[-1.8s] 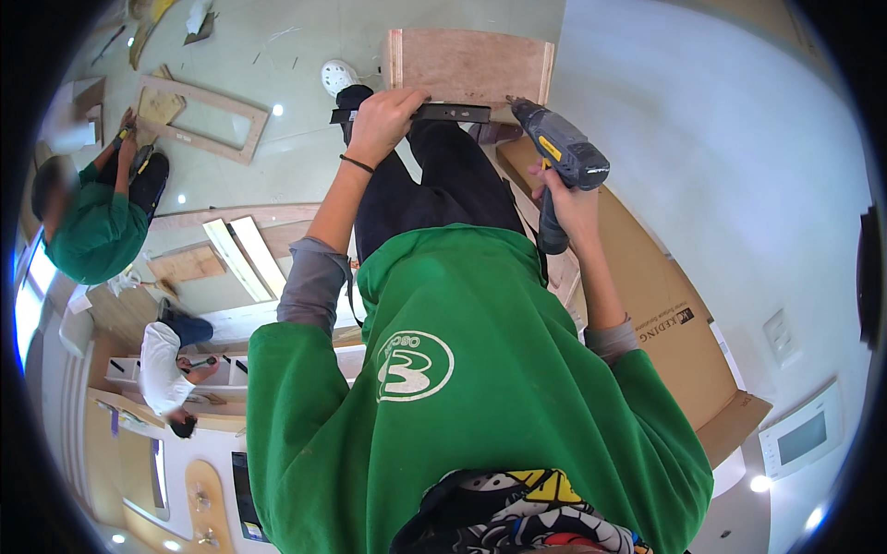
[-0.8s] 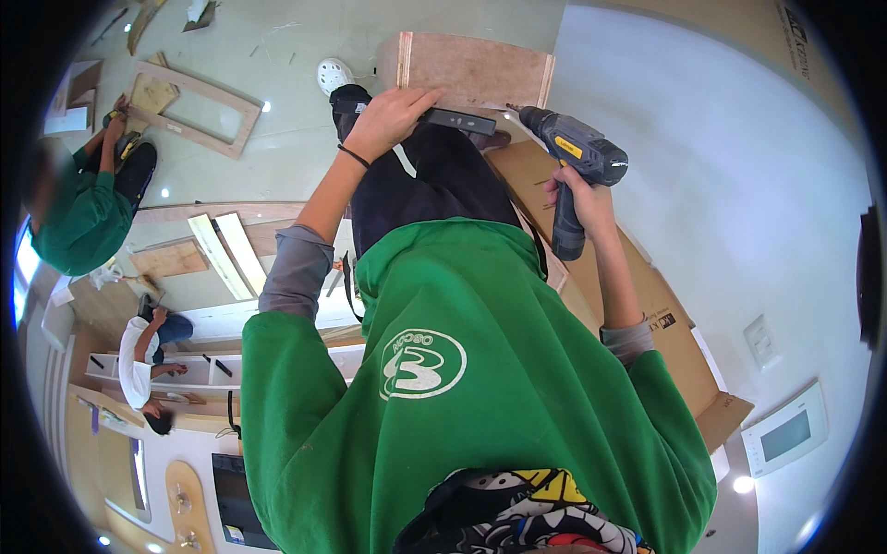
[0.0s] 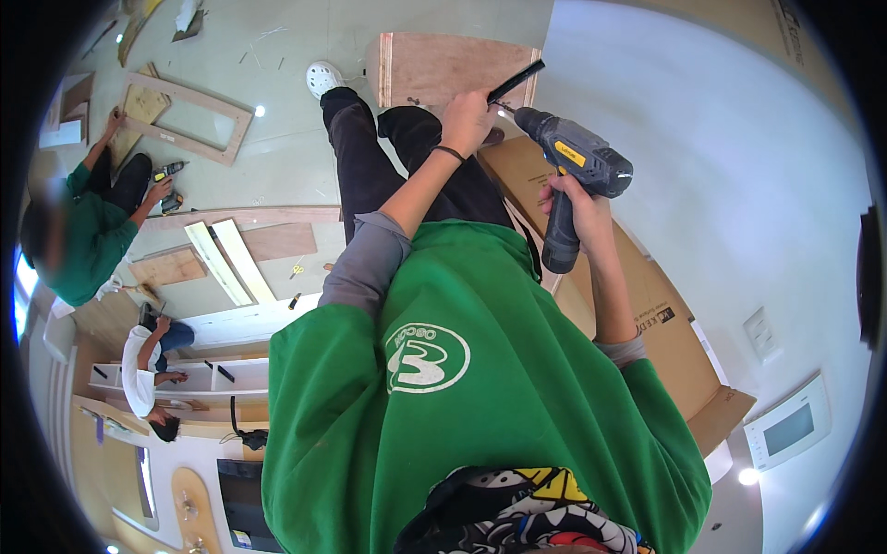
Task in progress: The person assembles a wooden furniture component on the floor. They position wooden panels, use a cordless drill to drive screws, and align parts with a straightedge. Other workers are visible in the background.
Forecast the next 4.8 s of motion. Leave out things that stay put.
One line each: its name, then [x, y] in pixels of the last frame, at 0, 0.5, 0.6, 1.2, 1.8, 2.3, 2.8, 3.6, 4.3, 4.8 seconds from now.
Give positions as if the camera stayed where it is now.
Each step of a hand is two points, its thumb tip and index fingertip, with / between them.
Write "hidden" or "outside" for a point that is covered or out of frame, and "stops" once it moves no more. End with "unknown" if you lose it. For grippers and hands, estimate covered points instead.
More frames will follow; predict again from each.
gray and yellow cordless drill: [581, 159] [579, 173] [560, 175] [502, 144] [500, 137] [538, 150] [540, 120] [549, 116] [508, 105] [524, 172]
black metal slide rail: [488, 98] [433, 93] [380, 105] [387, 100] [403, 108] [403, 117] [281, 129] [229, 64] hidden hidden
left hand: [499, 108]/[497, 94] [447, 84]/[450, 101] [398, 89]/[411, 118] [413, 108]/[413, 90] [422, 105]/[423, 94] [420, 118]/[418, 99] [276, 112]/[286, 110] [219, 52]/[228, 56] unknown
right hand: [556, 177]/[550, 177] [555, 194]/[551, 178] [539, 203]/[532, 186] [487, 182]/[481, 167] [493, 174]/[500, 161] [520, 184]/[513, 165] [511, 131]/[515, 113] [516, 126]/[528, 110] [481, 118]/[485, 101] [492, 164]/[503, 146]

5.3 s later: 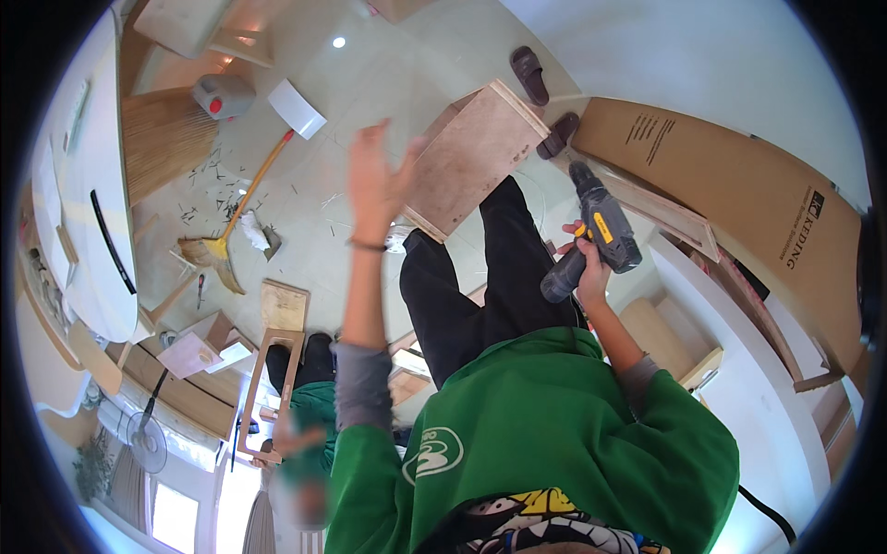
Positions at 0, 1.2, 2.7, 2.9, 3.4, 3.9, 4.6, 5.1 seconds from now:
gray and yellow cordless drill: [604, 229] [614, 199] [419, 250] [414, 238] [428, 221] [463, 197] [492, 149] [677, 148]
long plywood drawer box: [450, 125] [452, 154] [404, 203] [403, 196] [408, 189] [417, 183] [419, 186] [439, 173]
small plywood end panel: [471, 161] [433, 220] [320, 298] [319, 297] [332, 292] [343, 279] [356, 270] [365, 254]
left hand: [413, 142]/[388, 120] [449, 133]/[434, 156] [314, 246]/[336, 255] [316, 241]/[336, 254] [327, 238]/[350, 246] [343, 222]/[367, 231] [356, 203]/[378, 220] [397, 175]/[395, 206]
right hand: [582, 239]/[579, 220] [605, 227]/[594, 201] [432, 279]/[410, 268] [428, 264]/[415, 254] [441, 253]/[436, 255] [479, 232]/[474, 238] [517, 177]/[508, 189] [691, 187]/[643, 182]

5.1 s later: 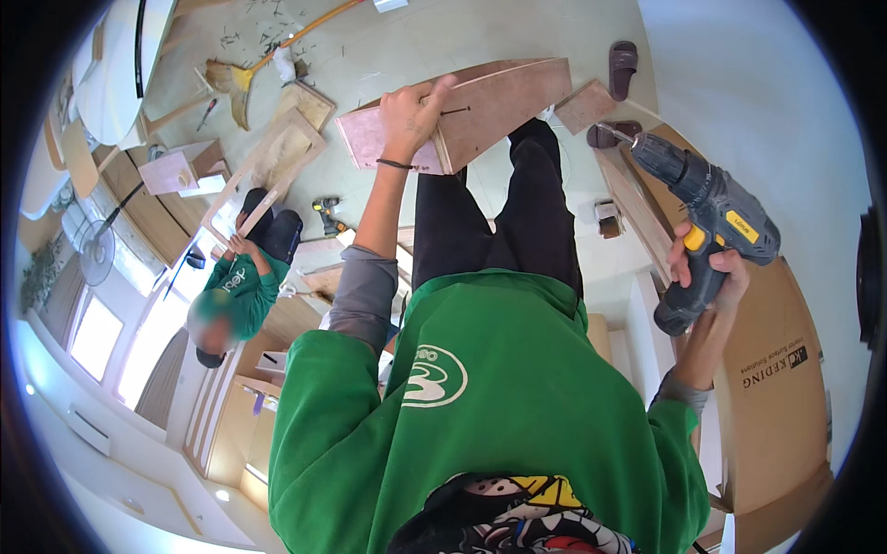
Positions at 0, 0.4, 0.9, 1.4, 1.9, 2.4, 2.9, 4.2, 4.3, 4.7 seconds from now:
gray and yellow cordless drill: [721, 215] [615, 163] [604, 137] [593, 142] [567, 152] [556, 245] [547, 237] [538, 225] [539, 225] [526, 241]
long plywood drawer box: [488, 102] [516, 99] [499, 68] [457, 56] [501, 80] [499, 124] [491, 124] [480, 124] stops
small plywood end panel: [381, 138] [442, 144] [479, 137] [448, 93] [490, 117] [476, 153] [459, 160] [441, 162] stops
left hand: [449, 82]/[432, 109] [489, 88]/[465, 104] [423, 55]/[436, 66] [349, 78]/[378, 67] [468, 159]/[464, 100] [468, 185]/[525, 134] [450, 190]/[500, 131] [438, 201]/[485, 153] stops
right hand: [712, 255]/[673, 220] [593, 181]/[592, 159] [583, 152]/[582, 136] [571, 159]/[571, 136] [543, 159]/[545, 140] [545, 267]/[526, 245] [539, 259]/[523, 247] [537, 248]/[525, 242] [536, 249]/[525, 243] [520, 263]/[507, 256]

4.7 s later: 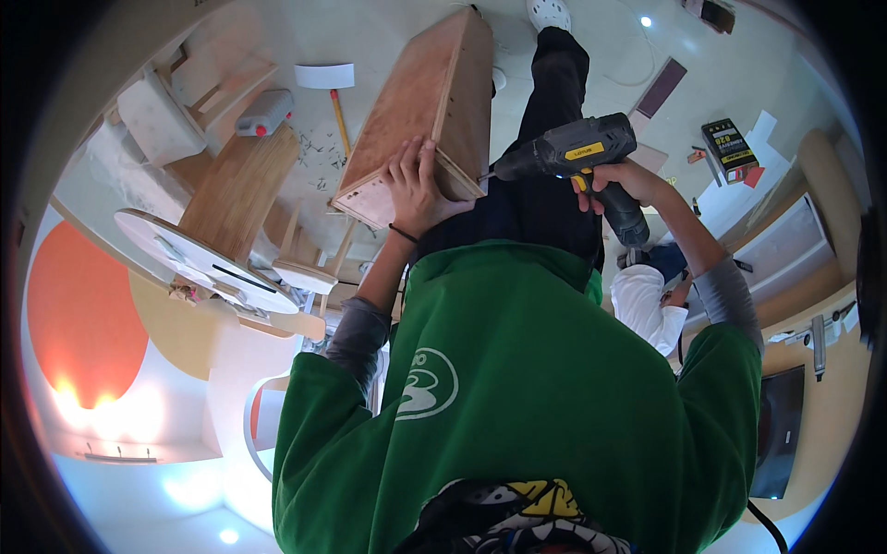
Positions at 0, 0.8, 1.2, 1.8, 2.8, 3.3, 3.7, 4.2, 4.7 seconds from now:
gray and yellow cordless drill: [581, 151] [582, 161] [587, 155] [595, 138] [661, 223] [664, 242] [671, 237] [618, 209] [503, 268]
small plywood end panel: [398, 193] [401, 184] [404, 189] [402, 191] [393, 201] [408, 163] [392, 191] [428, 264] [410, 248]
left hand: [471, 195]/[430, 140] [462, 189]/[422, 130] [461, 188]/[425, 131] [459, 189]/[421, 130] [500, 175]/[486, 153] [390, 173]/[412, 148] [375, 194]/[388, 152] [400, 255]/[415, 224] [412, 243]/[425, 229]
right hand: [594, 182]/[577, 185] [588, 193]/[573, 198] [594, 188]/[581, 196] [607, 169]/[591, 177] [668, 251]/[629, 236] [680, 279]/[640, 259] [691, 284]/[648, 255] [645, 253]/[615, 230] [530, 309]/[528, 275]

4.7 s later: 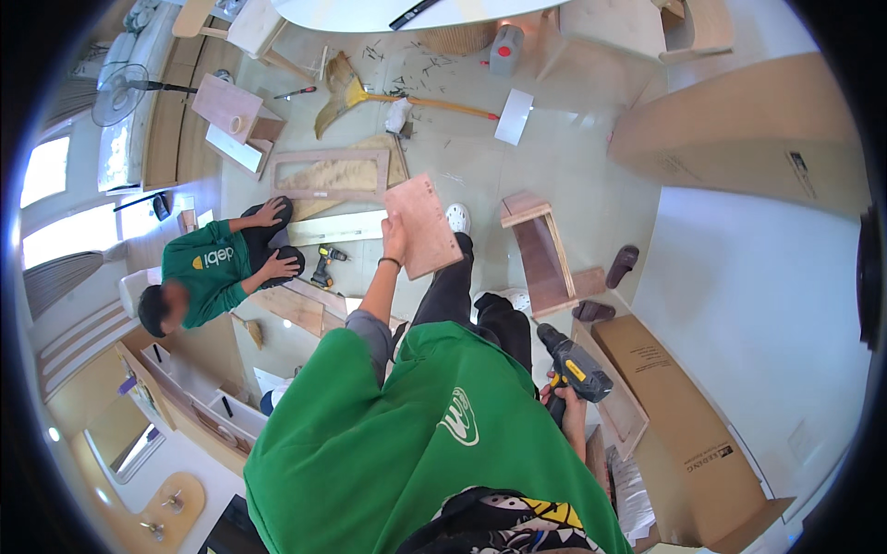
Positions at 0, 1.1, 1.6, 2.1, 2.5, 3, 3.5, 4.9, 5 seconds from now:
gray and yellow cordless drill: [575, 367] [521, 356] [526, 349] [565, 365] [603, 378] [592, 368] [593, 364] [551, 315] [547, 310]
long plywood drawer box: [542, 253] [542, 253] [542, 253] [541, 252] [533, 254] [550, 257] [540, 228] [484, 193] [482, 194]
small plywood end panel: [423, 226] outside [343, 2] [343, 2] [343, 2] [343, 2] [343, 2] hidden hidden
left hand: [393, 208]/[393, 214] outside [395, 56]/[392, 62] [504, 196]/[501, 192] [468, 234]/[462, 230] [551, 300]/[542, 273] [547, 289]/[554, 277] [455, 100]/[439, 91] [453, 99]/[438, 92]
right hand: [558, 389]/[550, 374] [501, 378]/[498, 366] [502, 371]/[502, 360] [551, 389]/[547, 378] [588, 393]/[584, 385] [579, 379]/[571, 373] [580, 372]/[573, 367] [539, 323]/[535, 316] [535, 317]/[533, 310]

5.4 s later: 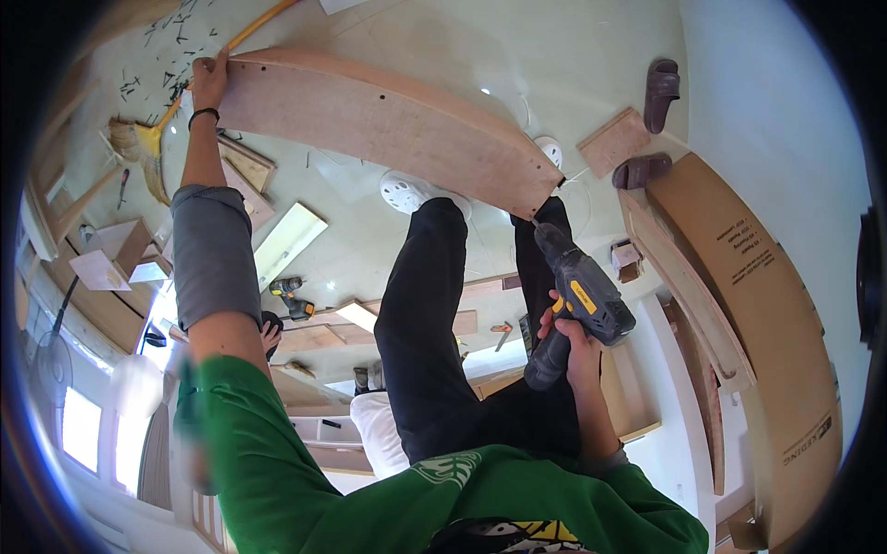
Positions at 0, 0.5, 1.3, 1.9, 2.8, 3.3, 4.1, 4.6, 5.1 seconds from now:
gray and yellow cordless drill: [585, 292] [602, 302] [676, 322] [739, 390] [714, 494] [631, 472] [674, 460] [657, 443] [622, 484]
long plywood drawer box: [385, 122] [402, 123] [396, 142] [564, 258] [530, 246] [508, 317] [512, 327] [509, 325] [507, 318]
left hand: [228, 47]/[211, 60] [303, 89]/[257, 99] [459, 186]/[453, 167] [521, 281]/[530, 248] [405, 244]/[430, 225] [405, 368]/[388, 343] [590, 364]/[463, 371] [563, 354]/[467, 361] [564, 344]/[470, 358]
right hand: [558, 321]/[554, 292] [575, 329]/[572, 298] [659, 344]/[647, 322] [714, 409]/[711, 380] [669, 509]/[688, 468] [626, 489]/[615, 473] [667, 480]/[666, 466] [650, 469]/[657, 449] [649, 502]/[655, 481]

